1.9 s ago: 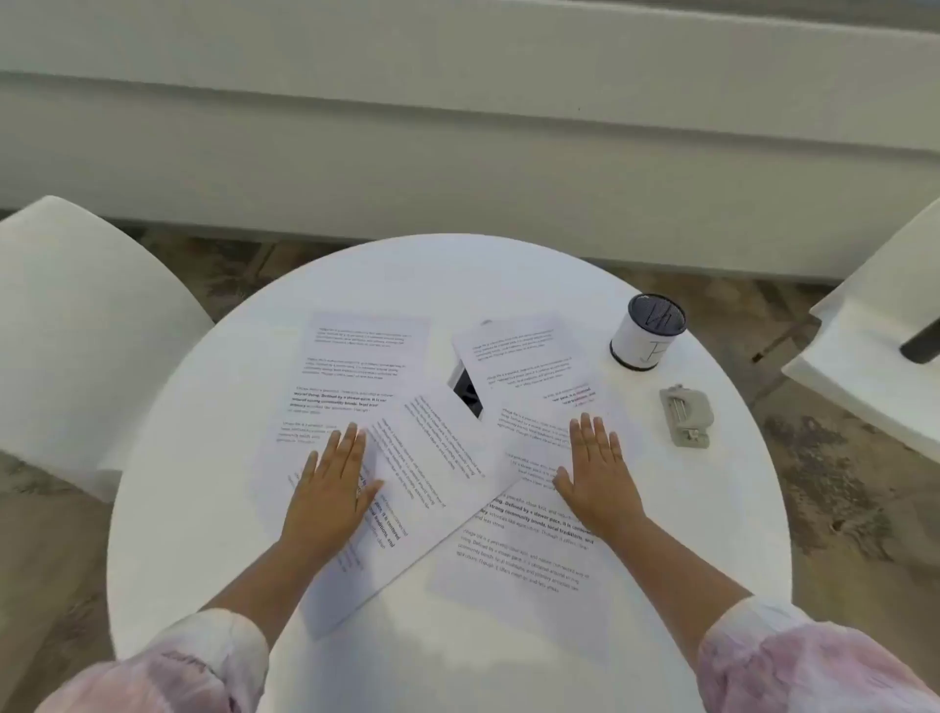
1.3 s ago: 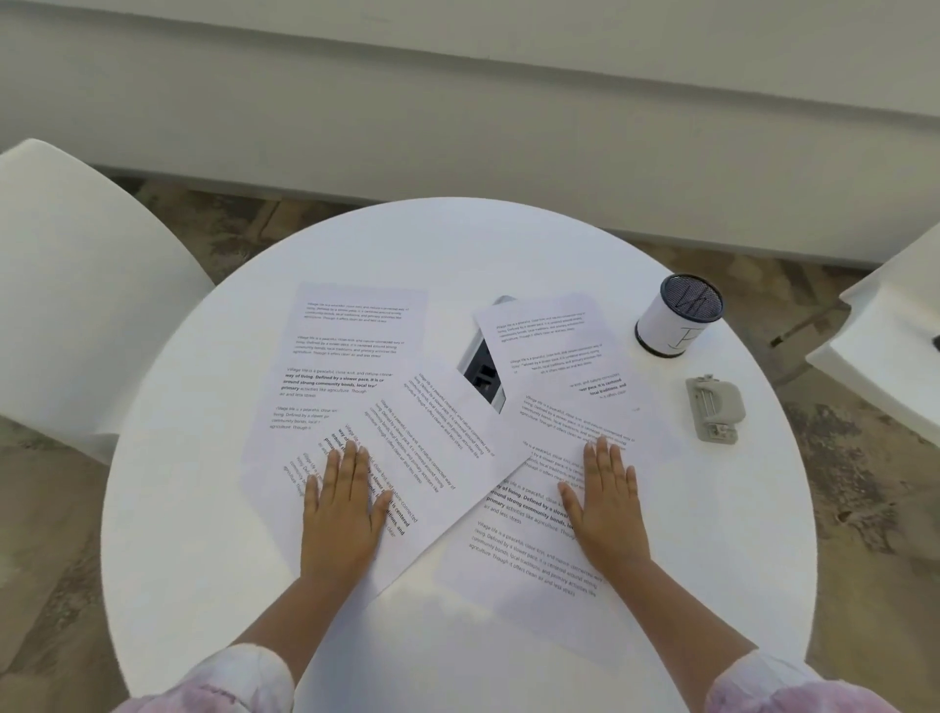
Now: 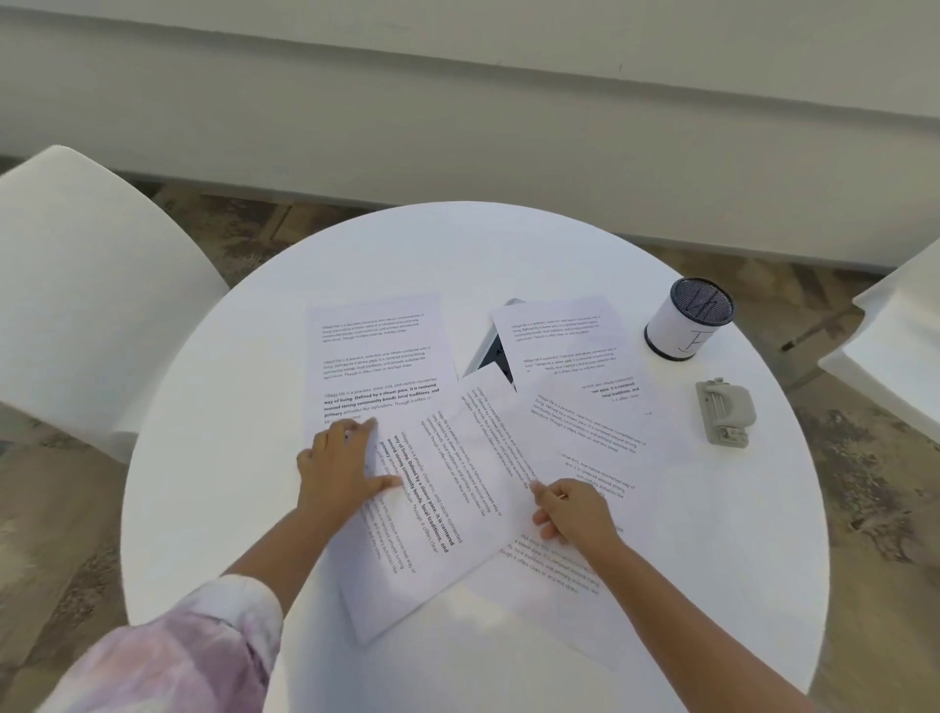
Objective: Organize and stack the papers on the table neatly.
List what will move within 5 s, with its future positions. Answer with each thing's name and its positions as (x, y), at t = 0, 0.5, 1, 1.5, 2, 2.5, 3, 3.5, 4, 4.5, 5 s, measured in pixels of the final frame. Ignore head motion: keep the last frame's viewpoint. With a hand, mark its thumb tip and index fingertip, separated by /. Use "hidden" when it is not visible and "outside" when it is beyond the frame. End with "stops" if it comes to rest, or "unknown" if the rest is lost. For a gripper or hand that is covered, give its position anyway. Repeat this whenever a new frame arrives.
printed paper sheet: (441, 497) (443, 430) (452, 432) (467, 420) (445, 420) (441, 468) (448, 476) (453, 480) (474, 495) (503, 474) (469, 366)
printed paper sheet: (376, 382) (376, 382) (345, 394) (356, 394) (331, 407) (350, 444) (371, 430) (371, 419) hidden hidden hidden
printed paper sheet: (573, 507) (573, 507) (573, 507) (573, 507) (573, 507) (573, 507) (588, 526) (582, 518) (590, 496) (567, 634) hidden
left hand: (402, 478)/(365, 420) (358, 427)/(362, 431) (331, 434)/(322, 440) (339, 433)/(308, 448) (334, 449)/(340, 448) (377, 489)/(378, 485) (384, 498)/(388, 493) (389, 496)/(391, 490) (411, 490)/(412, 491) (450, 494)/(448, 473) (422, 441)/(415, 395)
right hand: (534, 481)/(541, 506) (555, 452)/(558, 470) (516, 450)/(521, 435) (533, 448)/(538, 431) (525, 435)/(519, 436) (502, 483)/(514, 465) (605, 494)/(676, 507) (592, 467)/(597, 466) (542, 485)/(545, 466) (558, 469)/(554, 454) (545, 421)/(551, 390)

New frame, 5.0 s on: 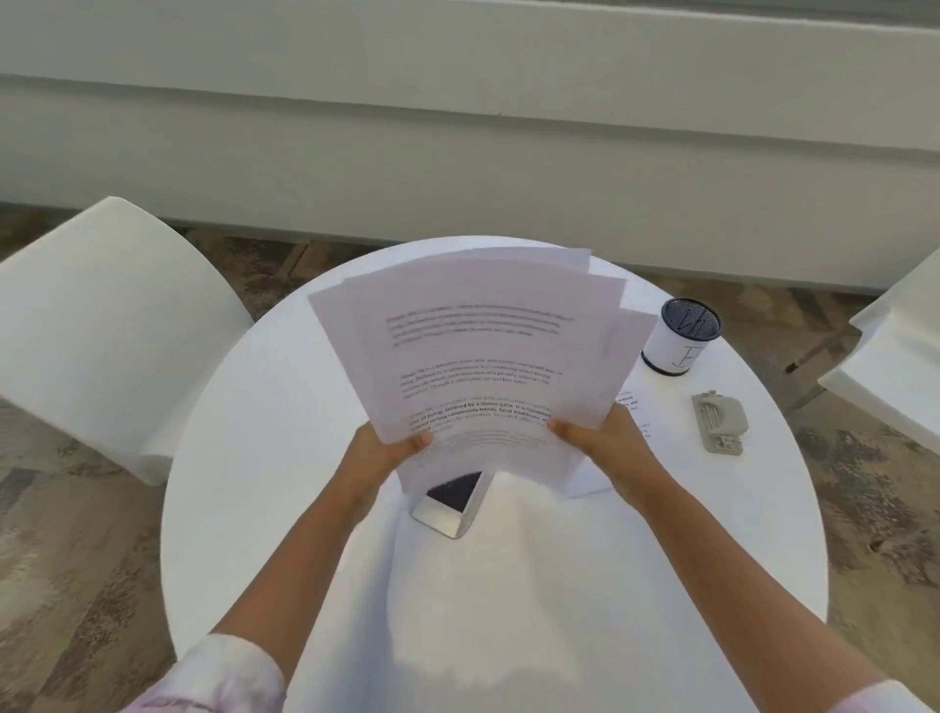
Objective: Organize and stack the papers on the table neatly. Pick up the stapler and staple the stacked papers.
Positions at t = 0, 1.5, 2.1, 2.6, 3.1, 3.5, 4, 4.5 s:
printed paper sheet: (477, 375) (433, 486) hidden hidden hidden hidden hidden hidden
printed paper sheet: (632, 419) (563, 403) (459, 469) (462, 396) (472, 381) (474, 381) (464, 385) (478, 378)
left hand: (437, 440)/(431, 403) (389, 469)/(383, 468) (407, 457)/(409, 448) (410, 406)/(418, 393) (426, 383)/(429, 362) (429, 386)/(433, 373) (431, 407)/(425, 392) (436, 403)/(425, 388)
right hand: (546, 423)/(551, 395) (585, 467)/(579, 460) (443, 533)/(444, 528) (541, 403)/(539, 390) (527, 383)/(528, 368) (524, 389)/(529, 375) (519, 406)/(520, 386) (528, 403)/(530, 383)

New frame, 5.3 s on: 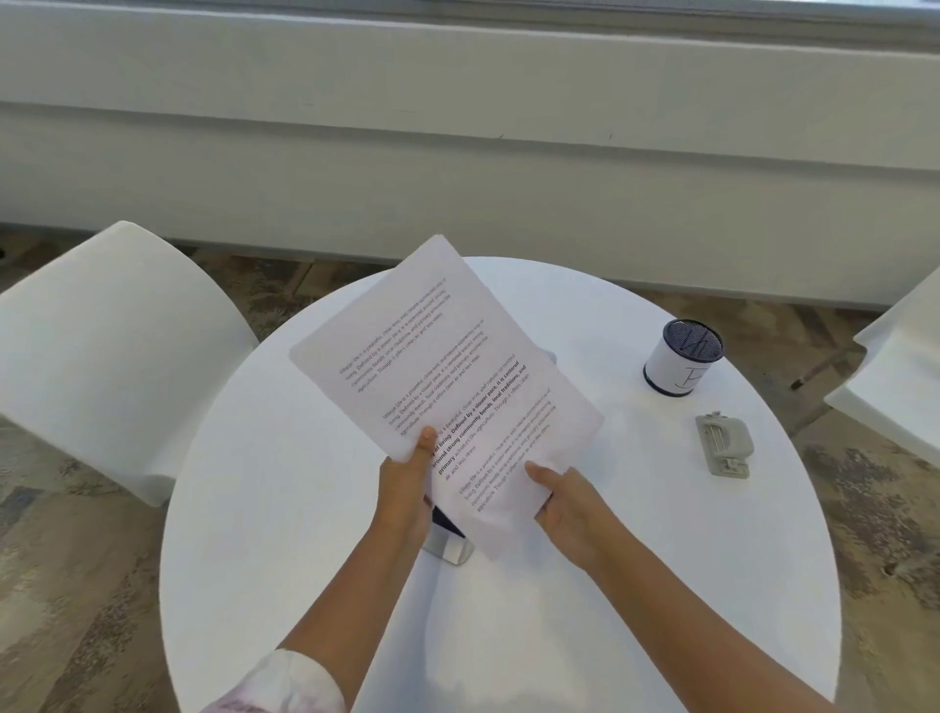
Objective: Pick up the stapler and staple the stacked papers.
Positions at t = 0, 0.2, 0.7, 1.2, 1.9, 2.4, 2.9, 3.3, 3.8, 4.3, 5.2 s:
printed paper sheet: (451, 394) (467, 409) (496, 429) (494, 420) (464, 437) (491, 430) (497, 430) (489, 398) (480, 403) (438, 369) (467, 408)
left hand: (437, 430)/(435, 412) (423, 426)/(432, 416) (401, 444)/(405, 432) (415, 437)/(408, 418) (397, 444)/(392, 428) (432, 469)/(420, 448) (407, 427)/(423, 436) (416, 427)/(428, 417) (415, 415)/(418, 402) (396, 412)/(399, 395) (384, 422)/(386, 405)
right hand: (524, 466)/(520, 448) (548, 457)/(546, 433) (593, 444)/(589, 424) (573, 438)/(569, 425) (572, 460)/(605, 434) (561, 462)/(568, 425) (578, 452)/(567, 409) (565, 439)/(549, 407) (554, 426)/(544, 394) (529, 446)/(518, 449) (564, 437)/(556, 420)

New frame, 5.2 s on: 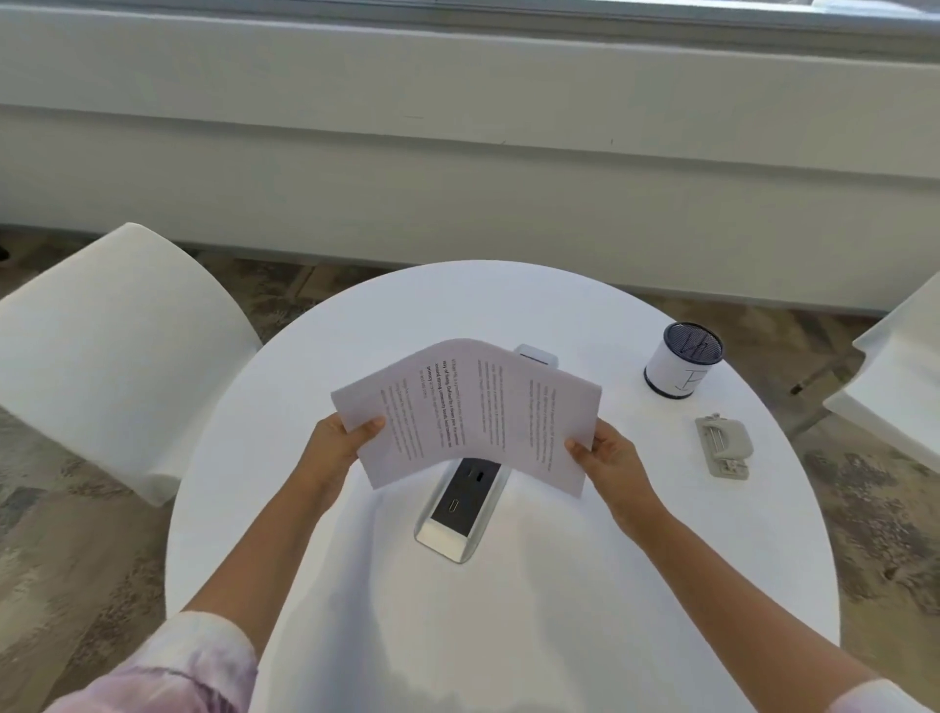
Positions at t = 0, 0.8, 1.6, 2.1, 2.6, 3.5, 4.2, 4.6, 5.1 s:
printed paper sheet: (470, 407) (451, 426) (498, 504) (514, 506) (507, 480) (529, 507) (526, 514) (526, 510) (529, 501)
grey hole punch: (724, 445) (724, 445) (724, 445) (724, 445) (722, 440) (627, 490) (629, 494) stops
left hand: (389, 421)/(390, 405) (388, 417)/(397, 408) (396, 506)/(419, 503) (446, 510)/(458, 509) (447, 496)/(458, 489) (467, 521)/(481, 517) (464, 521)/(476, 515) (462, 521)/(474, 512) (461, 500)/(475, 495)
right hand: (565, 437)/(558, 420) (571, 439)/(587, 416) (573, 517)/(574, 487) (597, 527)/(589, 502) (729, 439)/(756, 437) (629, 493)/(641, 492) (629, 501)/(645, 497) (624, 506)/(644, 504) (622, 506)/(644, 503)

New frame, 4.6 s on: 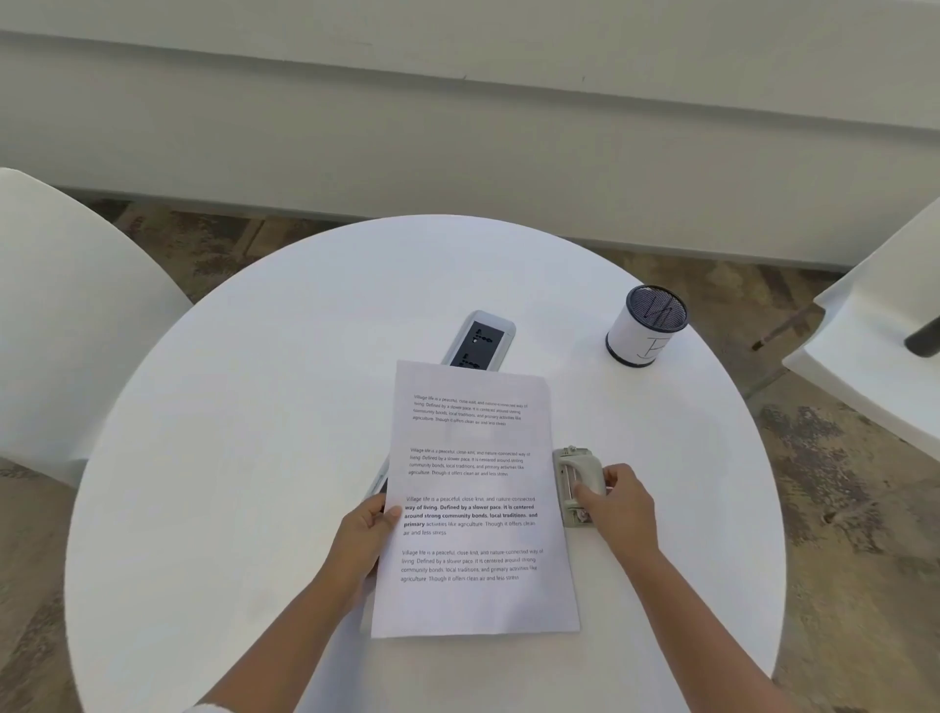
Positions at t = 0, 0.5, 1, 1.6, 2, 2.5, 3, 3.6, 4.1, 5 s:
printed paper sheet: (473, 495) (476, 487) (481, 496) (497, 508) (494, 498) stops
grey hole punch: (579, 485) (581, 486) (583, 484) (580, 487) (579, 494) (580, 502) (576, 510) (576, 516) (576, 513) (578, 507)
left hand: (403, 510)/(417, 500) (401, 488)/(417, 482) (411, 481)/(426, 479) (427, 510)/(443, 505) (429, 492)/(443, 492) (439, 483)/(441, 482) (441, 485)/(415, 447) (440, 488)/(423, 453) (440, 488)/(428, 452) (421, 486)/(419, 468)
right hand: (577, 486)/(598, 482) (575, 485)/(598, 482) (575, 484)/(597, 482) (570, 488)/(590, 493) (569, 497)/(588, 499) (574, 477)/(600, 469) (542, 450)/(565, 416) (544, 450)/(563, 422) (549, 451)/(568, 423) (598, 442)/(604, 449)

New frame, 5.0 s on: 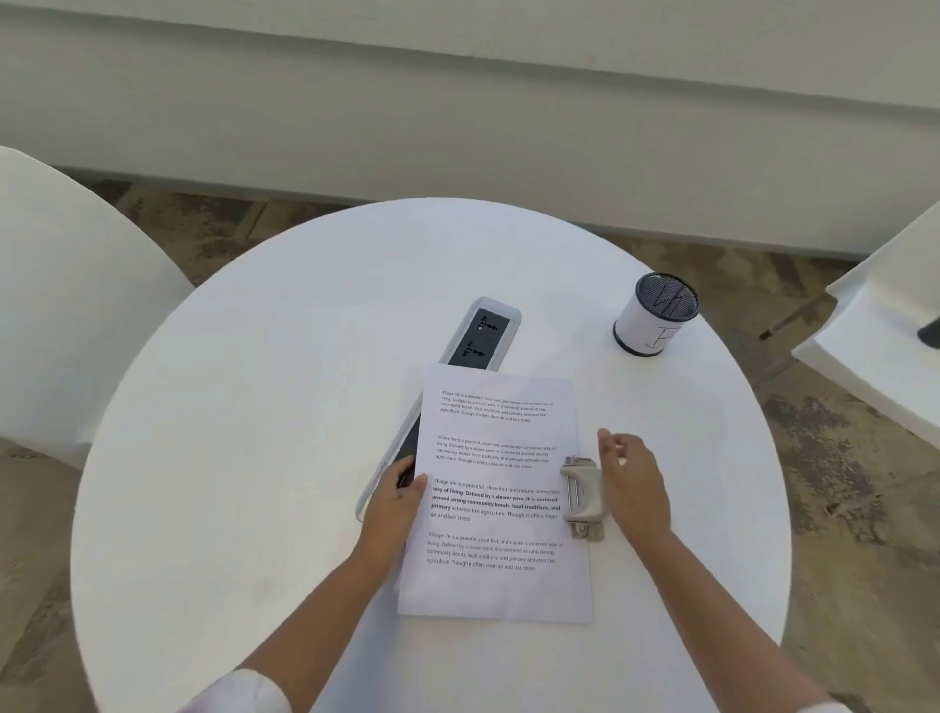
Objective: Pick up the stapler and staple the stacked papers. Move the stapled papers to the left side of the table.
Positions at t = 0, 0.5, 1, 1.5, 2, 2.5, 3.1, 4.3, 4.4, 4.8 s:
printed paper sheet: (496, 490) (479, 470) (435, 456) (433, 454) (442, 449) (432, 362) (423, 362) (349, 312) (343, 310) (340, 299)
grey hole punch: (583, 497) (619, 479) (680, 450) (672, 449) (671, 450) (671, 450) (671, 450) hidden hidden hidden
left hand: (425, 474)/(423, 456) (403, 483)/(418, 462) (359, 477)/(366, 453) (358, 477)/(366, 455) (368, 471)/(373, 448) (333, 419)/(348, 407) (335, 429)/(351, 409) (256, 367)/(250, 358) (253, 364)/(247, 353) (245, 346)/(245, 339)
right hand: (604, 433)/(610, 439) (628, 464)/(632, 455) (698, 434)/(697, 430) (690, 433)/(690, 429) (561, 442)/(568, 439) (515, 424)/(502, 402) (502, 449)/(490, 427) (400, 359)/(402, 348) (395, 356)/(390, 349) (383, 349)/(377, 341)

